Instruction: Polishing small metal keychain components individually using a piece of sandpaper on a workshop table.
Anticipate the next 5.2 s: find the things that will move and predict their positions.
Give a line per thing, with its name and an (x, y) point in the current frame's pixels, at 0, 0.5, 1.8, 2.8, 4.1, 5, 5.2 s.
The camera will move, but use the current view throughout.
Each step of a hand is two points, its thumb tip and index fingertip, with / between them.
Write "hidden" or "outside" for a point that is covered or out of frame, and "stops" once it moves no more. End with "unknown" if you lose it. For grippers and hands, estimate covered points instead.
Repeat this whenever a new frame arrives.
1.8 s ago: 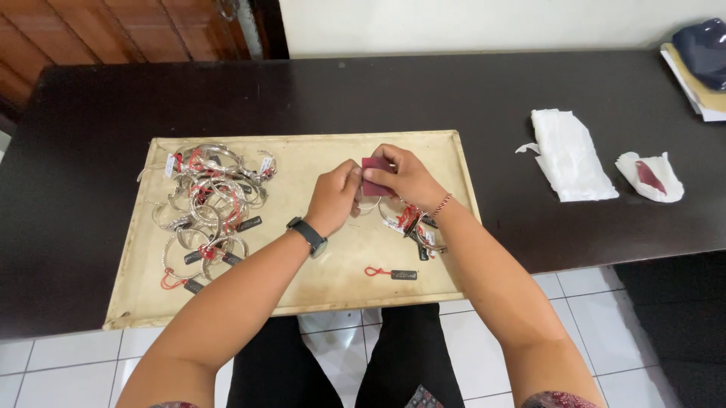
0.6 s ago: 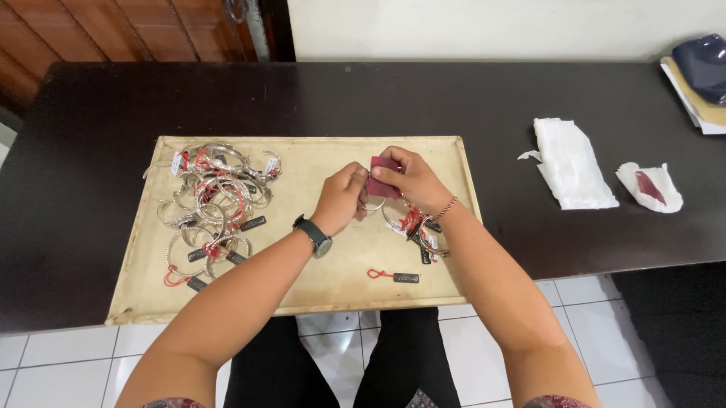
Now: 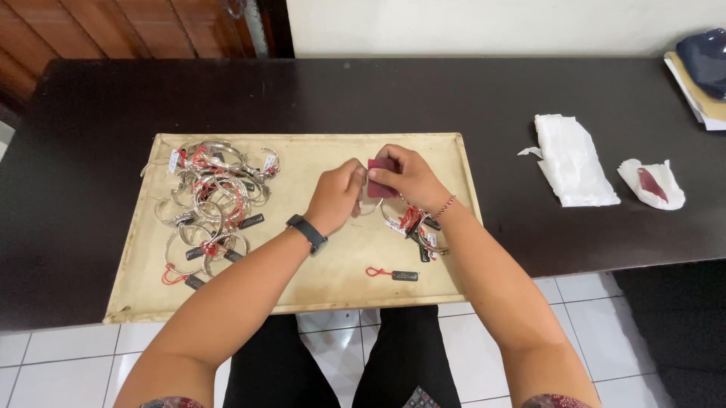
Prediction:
maroon sandpaper piece: (382, 178) (380, 178) (377, 177) (382, 174) (391, 175) (399, 169) (396, 170)
silver bangle with ornament and white tag: (366, 192) (365, 191) (360, 181) (365, 184) (370, 166) stops
right hand: (370, 176)/(374, 172) (368, 176)/(373, 170) (366, 169)/(370, 161) (370, 167)/(373, 162) (377, 171)/(376, 152) (383, 164)/(382, 152) (379, 162)/(382, 158)

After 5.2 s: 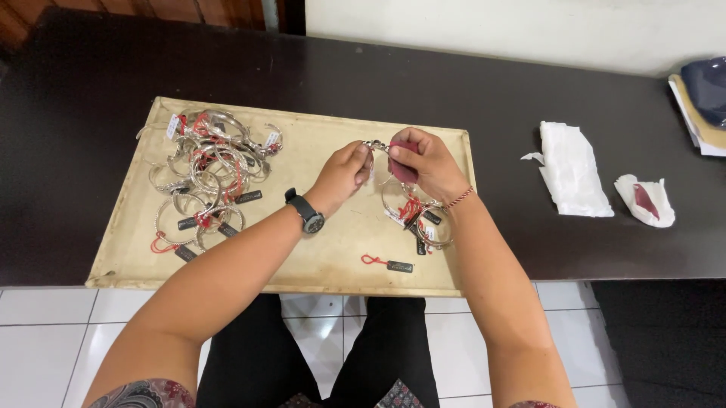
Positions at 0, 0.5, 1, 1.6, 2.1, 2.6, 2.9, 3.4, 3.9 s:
maroon sandpaper piece: (403, 161) (399, 153) (399, 156) (408, 157) (393, 150) (396, 149) (398, 152) (407, 143) (394, 155)
right hand: (387, 151)/(390, 147) (380, 159)/(387, 145) (384, 154)/(387, 147) (401, 145)/(399, 142) (382, 149)/(387, 148) (381, 146)/(394, 150) (384, 151)/(393, 152) (403, 143)/(402, 139) (382, 150)/(385, 142)

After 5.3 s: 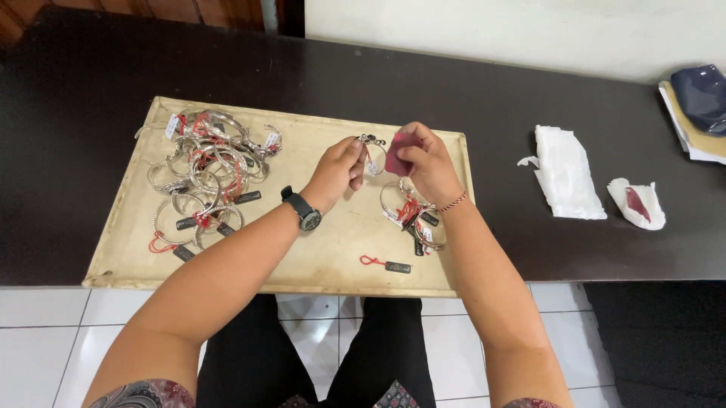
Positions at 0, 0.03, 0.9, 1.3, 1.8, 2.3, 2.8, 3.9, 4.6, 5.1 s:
silver bangle with ornament and white tag: (371, 152) (371, 152) (370, 168) (370, 161) (372, 160) (371, 159) (370, 155) (367, 156) (370, 159) (373, 157)
left hand: (357, 142)/(363, 159) (357, 142)/(363, 159) (367, 156)/(370, 169) (367, 157)/(374, 167) (366, 154)/(373, 167) stops
right hand: (395, 151)/(398, 140) (394, 152)/(397, 144) (381, 153)/(395, 154) (381, 152)/(388, 150) (380, 157)/(387, 149) (381, 155)/(387, 148) (385, 151)/(390, 148) (378, 152)/(385, 148) (381, 150)/(388, 149) (383, 149)/(391, 148)

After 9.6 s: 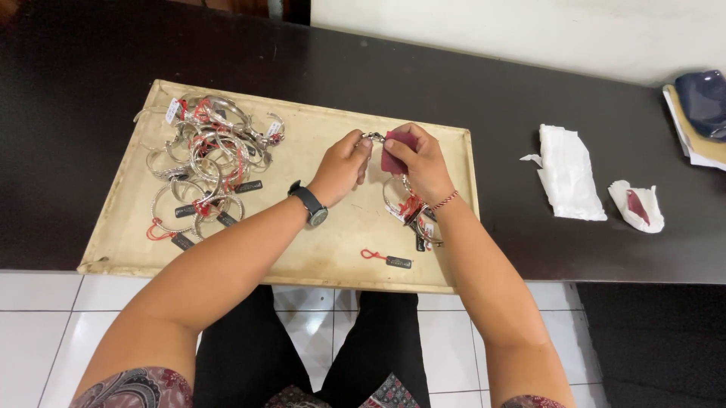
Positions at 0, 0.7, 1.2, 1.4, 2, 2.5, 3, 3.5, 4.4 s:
right hand: (383, 143)/(388, 139) (381, 144)/(389, 141) (382, 141)/(391, 145) (382, 140)/(389, 142) (399, 139)/(401, 134) (381, 145)/(387, 148) (385, 151)/(387, 144) stops

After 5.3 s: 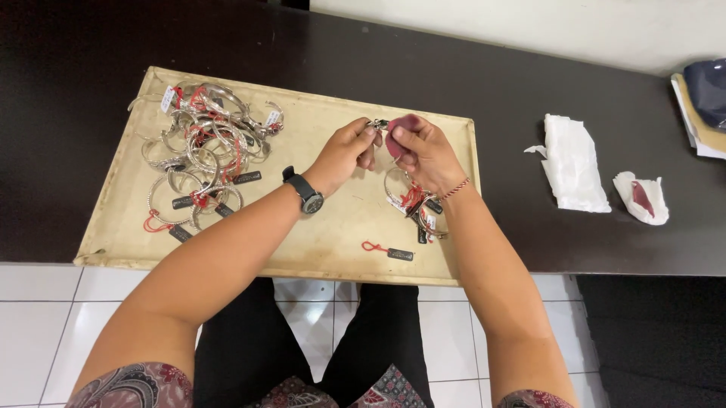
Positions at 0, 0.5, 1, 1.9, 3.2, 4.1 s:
maroon sandpaper piece: (402, 135) (396, 133) (407, 119) (392, 127) (398, 122) (397, 123)
left hand: (372, 129)/(380, 142) (380, 136)/(385, 144) (383, 142)/(382, 137) (380, 146)/(372, 136) (387, 151)/(381, 147) (380, 145)/(376, 138)

